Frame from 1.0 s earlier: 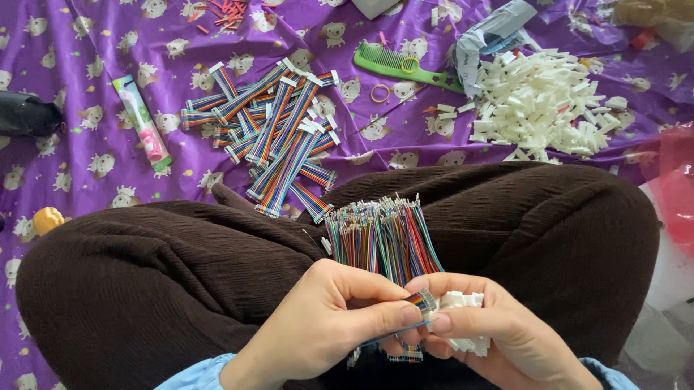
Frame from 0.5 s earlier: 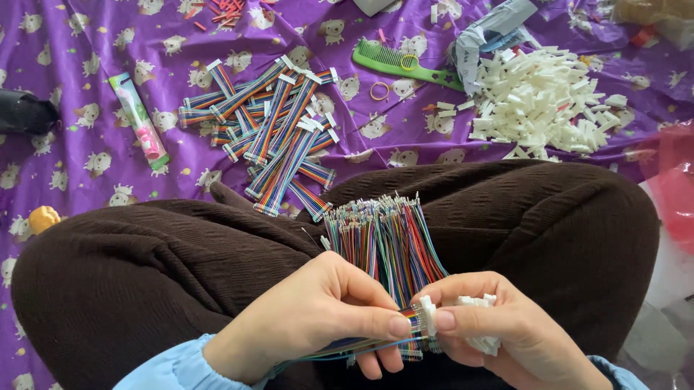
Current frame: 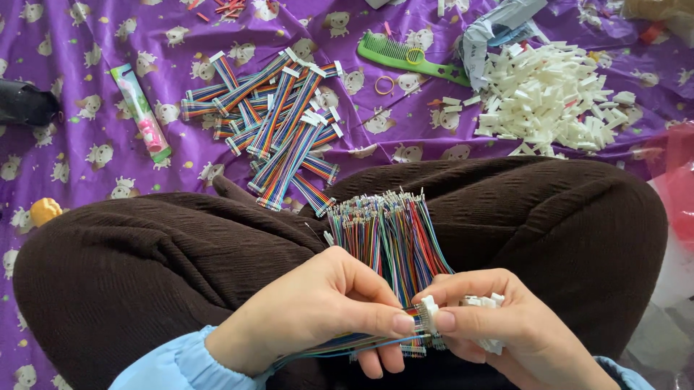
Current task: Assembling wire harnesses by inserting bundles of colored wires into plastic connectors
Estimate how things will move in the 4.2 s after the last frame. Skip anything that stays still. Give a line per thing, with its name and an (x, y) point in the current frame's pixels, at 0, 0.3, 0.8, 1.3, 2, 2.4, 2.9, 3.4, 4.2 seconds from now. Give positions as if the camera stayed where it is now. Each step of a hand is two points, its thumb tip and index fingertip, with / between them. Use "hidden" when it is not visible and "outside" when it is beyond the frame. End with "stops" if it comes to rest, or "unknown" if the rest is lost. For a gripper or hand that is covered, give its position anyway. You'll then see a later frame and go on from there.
rainbow ribbon of wires: (352, 343) (355, 342) (357, 344) (374, 334) (348, 349) stops
white plastic connector: (430, 314) (428, 315) (420, 314) (424, 304) (423, 314) (425, 316) (424, 316) (423, 310) (418, 307)
handful of white plastic connectors: (484, 319) (481, 318) (477, 314) (482, 307) (478, 312) (478, 313) (477, 313) (477, 311) (472, 309)
left hand: (403, 330)/(400, 342) (402, 327)/(397, 340) (400, 335)/(395, 341) (403, 321)/(415, 333) (389, 319)/(388, 338) (387, 319)/(390, 337) (383, 318)/(384, 336) (385, 311)/(385, 330) (394, 310)/(384, 323)
right hand: (442, 319)/(425, 318) (442, 320)/(429, 316) (435, 320)/(424, 316) (434, 313)/(423, 309) (434, 323)/(423, 319) (437, 322)/(425, 321) (437, 324)/(424, 319) (435, 316)/(423, 310) (426, 315)/(417, 311)

